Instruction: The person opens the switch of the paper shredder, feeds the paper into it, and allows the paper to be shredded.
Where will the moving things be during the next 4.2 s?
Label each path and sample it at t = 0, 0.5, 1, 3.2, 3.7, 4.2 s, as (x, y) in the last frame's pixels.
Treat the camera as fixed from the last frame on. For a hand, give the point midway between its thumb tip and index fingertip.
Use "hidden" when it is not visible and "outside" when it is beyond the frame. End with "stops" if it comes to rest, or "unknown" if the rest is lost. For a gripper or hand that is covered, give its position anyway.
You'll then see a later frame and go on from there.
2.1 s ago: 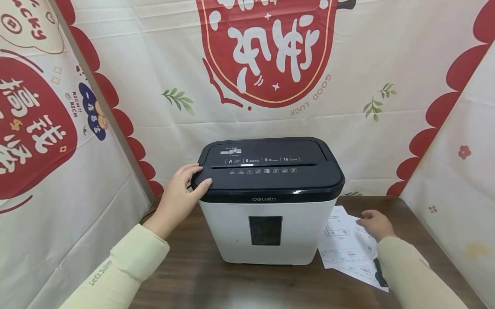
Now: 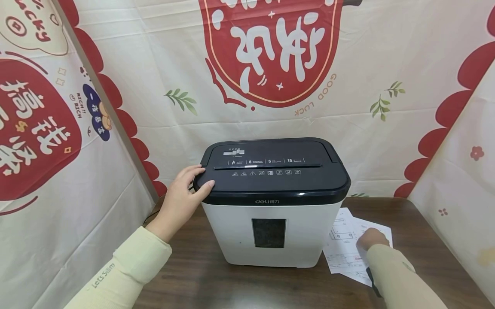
white paper sheet with technical drawing: (343, 239) (343, 239) (343, 239) (371, 221) (374, 203) (378, 179)

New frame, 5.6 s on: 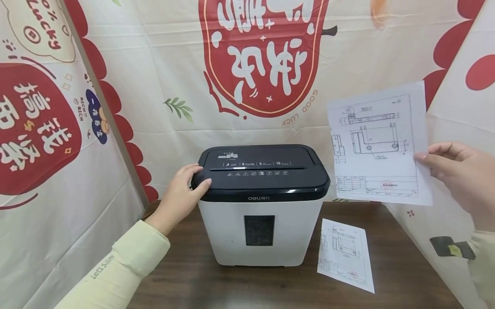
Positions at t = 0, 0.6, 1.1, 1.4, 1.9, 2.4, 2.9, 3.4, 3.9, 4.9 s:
white paper sheet with technical drawing: (378, 146) (367, 142) (336, 142) (314, 144) (282, 153) (268, 153) (265, 143) (266, 130) (263, 135) (258, 136)
left hand: (214, 174) (221, 171) (230, 165) (240, 163) (256, 158) (250, 155) (246, 143) (245, 127) (247, 123) (243, 125)
right hand: (422, 157) (416, 154) (382, 151) (359, 152) (327, 161) (311, 163) (306, 155) (301, 140) (297, 131) (288, 132)

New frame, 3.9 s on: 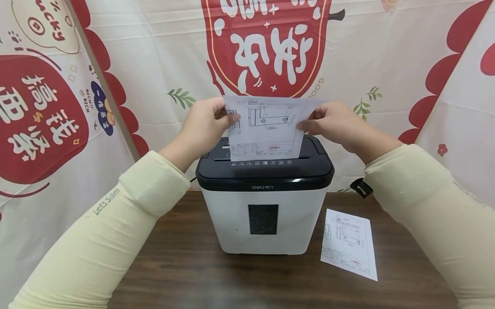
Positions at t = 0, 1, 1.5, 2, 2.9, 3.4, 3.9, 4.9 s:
white paper sheet with technical drawing: (267, 125) (262, 127) (261, 127) (260, 125) (258, 132) (258, 139) (259, 145) (260, 158)
left hand: (250, 114) (246, 116) (246, 121) (245, 126) (244, 137) (245, 141) (241, 146) (242, 150)
right hand: (301, 121) (292, 123) (290, 126) (289, 133) (287, 141) (287, 145) (288, 144) (293, 151)

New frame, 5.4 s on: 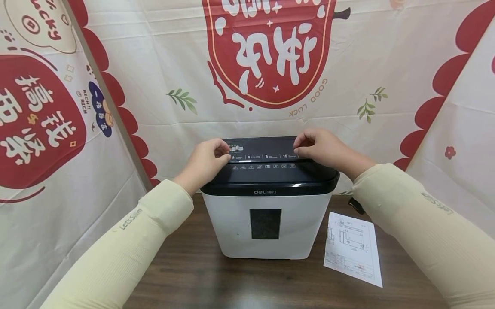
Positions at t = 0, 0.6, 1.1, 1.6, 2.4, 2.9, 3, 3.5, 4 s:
left hand: (238, 154) (232, 159) (226, 167) (220, 173) (216, 180) stops
right hand: (302, 151) (313, 148) (327, 147) (349, 152) (368, 171) (375, 187) (377, 192) (383, 208) (386, 219)

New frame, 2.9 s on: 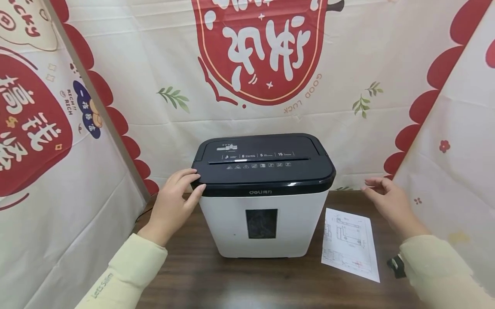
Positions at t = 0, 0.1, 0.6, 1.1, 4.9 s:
right hand: (371, 184) (373, 189) (379, 204) (382, 215) unknown

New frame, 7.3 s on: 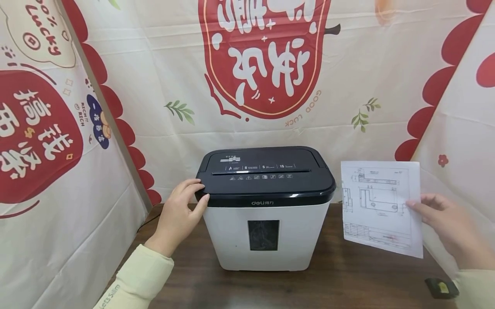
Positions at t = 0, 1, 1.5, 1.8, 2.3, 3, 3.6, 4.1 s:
white paper sheet with technical drawing: (381, 207) (392, 195) (390, 193) (381, 192) (361, 188) (321, 186) (291, 183) (273, 172)
left hand: (214, 192) (221, 187) (228, 183) (232, 182) (246, 179) (273, 181) (270, 179) (257, 166)
right hand: (413, 204) (429, 194) (430, 190) (423, 188) (403, 185) (357, 177) (330, 174) (311, 169)

